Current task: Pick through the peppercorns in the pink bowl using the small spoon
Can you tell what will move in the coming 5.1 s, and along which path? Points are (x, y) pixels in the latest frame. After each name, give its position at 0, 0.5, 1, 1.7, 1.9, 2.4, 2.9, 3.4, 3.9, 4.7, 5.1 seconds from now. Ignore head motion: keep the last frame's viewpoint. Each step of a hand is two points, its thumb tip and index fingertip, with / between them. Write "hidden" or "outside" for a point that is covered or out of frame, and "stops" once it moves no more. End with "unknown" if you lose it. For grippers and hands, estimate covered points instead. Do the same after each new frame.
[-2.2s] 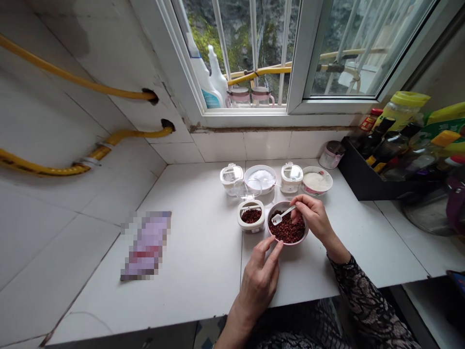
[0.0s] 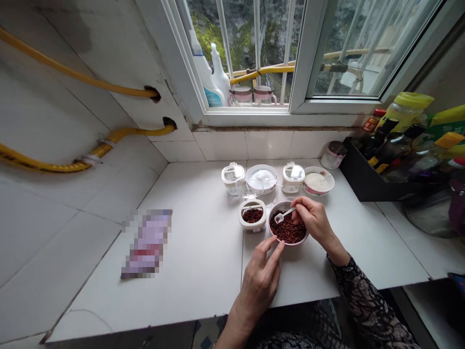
small white plastic spoon: (285, 214) (285, 214) (274, 206) (281, 219) (282, 217) (284, 215) (270, 208) (282, 222) (280, 224) (285, 217) (278, 204)
right hand: (295, 204)/(291, 208) (295, 204)/(292, 208) (288, 204)/(283, 205) (288, 212)/(284, 217) (291, 209)/(287, 212) (294, 204)/(292, 207) (286, 211)/(278, 211) (290, 213)/(286, 218) (289, 214)/(285, 218) (295, 207)/(292, 209) (290, 201)/(286, 203)

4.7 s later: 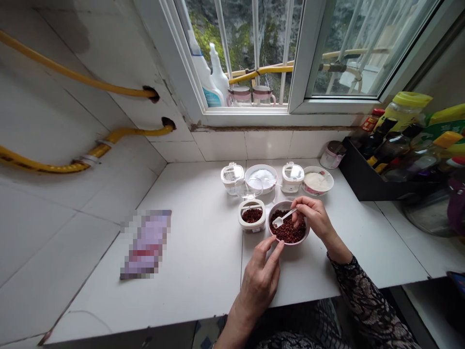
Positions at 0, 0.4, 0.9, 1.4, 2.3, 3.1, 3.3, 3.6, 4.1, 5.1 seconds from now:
small white plastic spoon: (284, 217) (277, 204) (287, 216) (283, 218) (284, 216) (273, 205) (269, 208) (283, 213) (283, 215) (280, 222)
right hand: (295, 206)/(292, 209) (290, 201)/(285, 202) (295, 208)/(290, 213) (292, 210)/(289, 213) (293, 207)/(290, 209) (287, 205)/(281, 204) (284, 211)/(277, 211) (294, 205)/(291, 209) (293, 206)/(290, 210) (289, 213)/(284, 218)

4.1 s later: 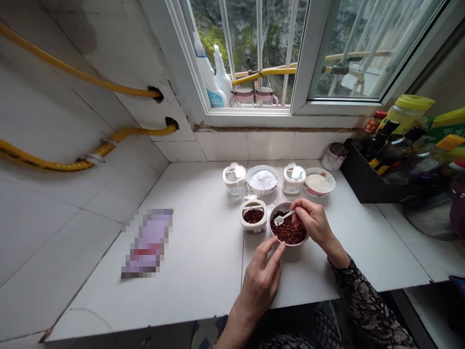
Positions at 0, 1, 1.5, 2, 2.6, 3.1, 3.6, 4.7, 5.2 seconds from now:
right hand: (295, 208)/(291, 211) (290, 214)/(286, 219) (295, 209)/(292, 211) (293, 211)/(289, 215) (294, 210)/(290, 214) (296, 205)/(293, 208) (292, 212)/(289, 215) stops

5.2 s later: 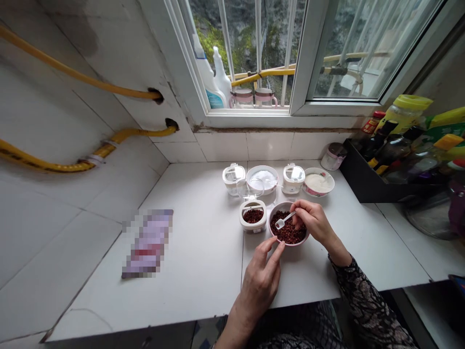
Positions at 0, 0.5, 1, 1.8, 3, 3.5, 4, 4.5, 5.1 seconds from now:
small white plastic spoon: (286, 219) (266, 213) (294, 208) (291, 211) (288, 220) (288, 218) (288, 219) (288, 217) (282, 202)
right hand: (294, 210)/(291, 213) (281, 218)/(272, 219) (303, 202)/(297, 206) (297, 208)/(290, 210) (293, 207)/(289, 214) (295, 206)/(290, 212) (294, 206)/(288, 213) (296, 204)/(292, 209) (289, 197)/(283, 199)

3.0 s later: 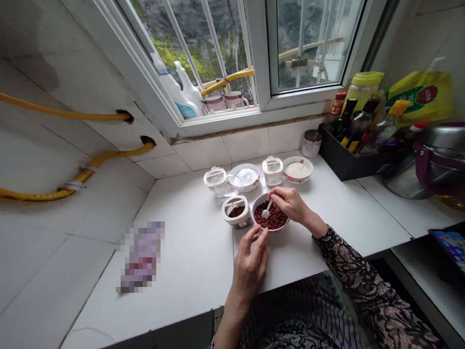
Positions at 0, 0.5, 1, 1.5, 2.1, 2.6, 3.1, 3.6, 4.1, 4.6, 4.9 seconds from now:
small white plastic spoon: (269, 207) (270, 206) (269, 206) (269, 205) (259, 191) (266, 197) (266, 205) (267, 204) (265, 204) (266, 204) (266, 200)
right hand: (272, 195)/(269, 202) (274, 193)/(270, 200) (273, 193)/(269, 201) (274, 191)/(272, 196) (263, 185)/(260, 188) (273, 186)/(269, 192) (271, 192)/(268, 199) (272, 191)/(269, 197) (271, 192)/(268, 198) (271, 192)/(269, 198) (272, 187)/(271, 192)

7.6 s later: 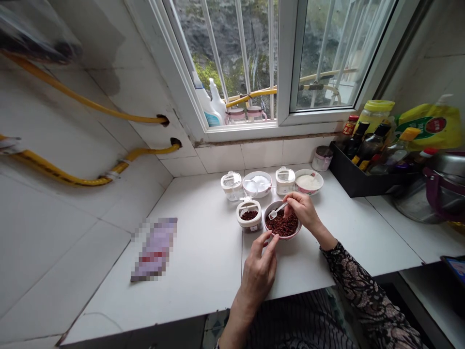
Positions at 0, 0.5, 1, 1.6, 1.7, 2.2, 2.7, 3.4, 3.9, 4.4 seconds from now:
small white plastic spoon: (278, 209) (261, 208) (275, 215) (278, 212) (278, 212) (278, 211) (273, 200) (275, 212) stops
right hand: (286, 199)/(284, 202) (273, 208)/(267, 210) (282, 205)/(278, 210) (285, 203)/(282, 207) (285, 203)/(282, 207) (286, 202)/(282, 205) (283, 194)/(280, 197) (282, 203)/(278, 209) stops

